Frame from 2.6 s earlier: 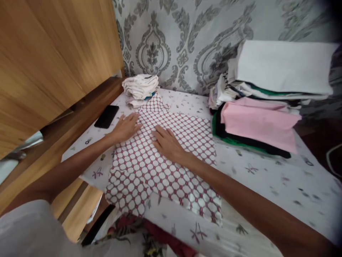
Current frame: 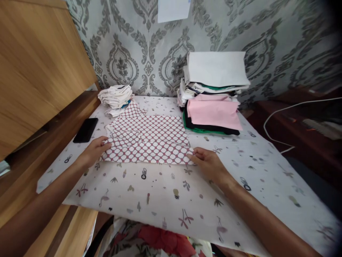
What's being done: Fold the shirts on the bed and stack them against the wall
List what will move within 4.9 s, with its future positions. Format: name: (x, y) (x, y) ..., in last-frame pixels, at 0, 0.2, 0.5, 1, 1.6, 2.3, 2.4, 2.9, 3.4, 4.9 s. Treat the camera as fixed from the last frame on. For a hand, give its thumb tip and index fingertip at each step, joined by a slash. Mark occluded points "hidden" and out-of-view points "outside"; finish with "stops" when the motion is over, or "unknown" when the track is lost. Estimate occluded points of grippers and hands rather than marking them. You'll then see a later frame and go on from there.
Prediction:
left hand: (115, 143)/(112, 141) (114, 148)/(110, 144) (103, 161)/(104, 152) (98, 154)/(95, 153) (101, 164)/(106, 155) (99, 158)/(97, 158) (100, 158)/(96, 158) (97, 154)/(99, 153) (99, 149)/(101, 152) (116, 135)/(114, 133)
right hand: (184, 154)/(193, 161) (186, 156)/(193, 161) (185, 157)/(193, 164) (185, 158)/(193, 164) (185, 159)/(192, 165) (185, 158)/(192, 165) (185, 158)/(192, 165) (185, 159)/(191, 164) (185, 153)/(193, 163) (153, 142)/(154, 145)

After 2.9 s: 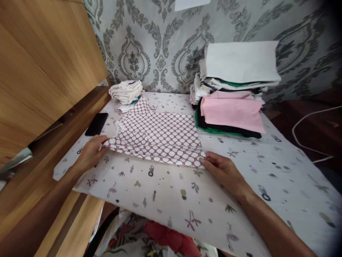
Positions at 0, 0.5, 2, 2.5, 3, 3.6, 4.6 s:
left hand: (106, 148)/(109, 147) (109, 143)/(110, 146) (124, 131)/(123, 128) (123, 130)/(126, 130) (140, 146)/(144, 136) (122, 149)/(127, 141) (142, 97)/(146, 98)
right hand: (196, 160)/(202, 165) (197, 154)/(204, 165) (162, 139)/(163, 143) (150, 134)/(148, 133) (140, 146)/(138, 136) (155, 145)/(154, 135) (187, 115)/(182, 114)

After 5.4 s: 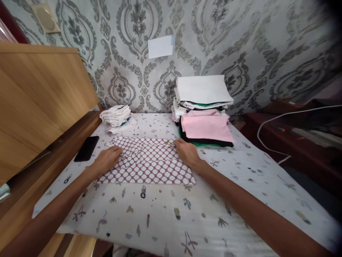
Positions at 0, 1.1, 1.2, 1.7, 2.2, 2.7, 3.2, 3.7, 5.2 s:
left hand: (117, 155)/(121, 156) (117, 157)/(121, 158) (120, 155)/(121, 156) (124, 145)/(119, 139) (150, 146)/(148, 139) (172, 146)/(172, 142) (177, 144)/(177, 141) (175, 137)/(175, 138) (172, 160)/(171, 160)
right hand: (178, 146)/(174, 145) (178, 145)/(174, 144) (178, 145)/(173, 144) (178, 145)/(173, 144) (186, 152)/(179, 151) (187, 152)/(180, 148) (186, 151)/(181, 150) (181, 145)/(176, 143) (184, 149)/(181, 154)

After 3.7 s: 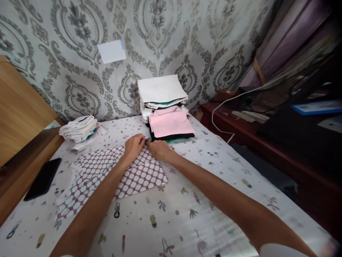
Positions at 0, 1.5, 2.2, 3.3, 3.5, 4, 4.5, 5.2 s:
white shirt with red lattice pattern: (111, 174) (108, 179) (105, 186) (100, 185) (106, 181) stops
left hand: (144, 139)/(145, 141) (143, 165)/(142, 165) (149, 168)/(149, 170) (149, 169)/(148, 162) (127, 166)/(128, 156) (112, 166)/(111, 157) (142, 154)/(143, 149) (111, 144)/(115, 142)
right hand: (151, 146)/(147, 145) (153, 150)/(151, 156) (154, 178)/(162, 181) (156, 175)/(152, 167) (146, 190)/(138, 173) (149, 186)/(143, 173) (156, 176)/(151, 169) (160, 171)/(160, 167)

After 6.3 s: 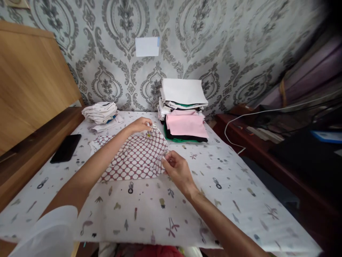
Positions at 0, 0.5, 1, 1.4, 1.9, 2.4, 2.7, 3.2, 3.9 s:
white shirt with red lattice pattern: (135, 155) (115, 157) (117, 156) (120, 155) (119, 159) (119, 159) (119, 159) (119, 158) (107, 154)
left hand: (150, 129)/(151, 128) (128, 133)/(126, 135) (126, 135)/(126, 135) (127, 134)/(129, 133) (140, 143)/(143, 136) (136, 137)/(138, 135) (132, 139)/(133, 138) (133, 131)/(134, 129) (105, 132)/(107, 133)
right hand: (161, 159)/(165, 162) (124, 168)/(123, 171) (118, 171)/(116, 173) (119, 169)/(117, 172) (106, 192)/(111, 170) (137, 169)/(139, 164) (139, 169)/(144, 174) (141, 165)/(146, 166) (96, 178)/(93, 179)

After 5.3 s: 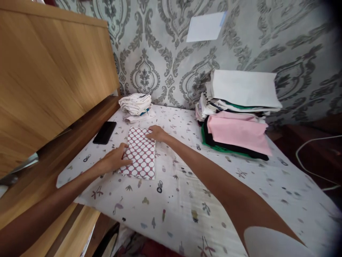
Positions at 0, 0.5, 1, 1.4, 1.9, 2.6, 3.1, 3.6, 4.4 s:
white shirt with red lattice pattern: (140, 152) (167, 167) (168, 167) (169, 165) (172, 167) (172, 167) (170, 165) (172, 163) (252, 130)
left hand: (130, 159)/(128, 148) (150, 147)/(152, 144) (147, 146)/(144, 146) (146, 145)/(147, 144) (169, 161)/(169, 151) (142, 173)/(148, 152) (136, 163)/(148, 158) (145, 155)/(151, 152) (224, 120)/(219, 119)
right hand: (147, 135)/(148, 133) (200, 176)/(205, 177) (186, 154)/(185, 153) (190, 152)/(188, 153) (175, 159)/(176, 149) (196, 197)/(193, 166) (201, 177)/(187, 167) (202, 175)/(192, 168) (291, 123)/(286, 126)

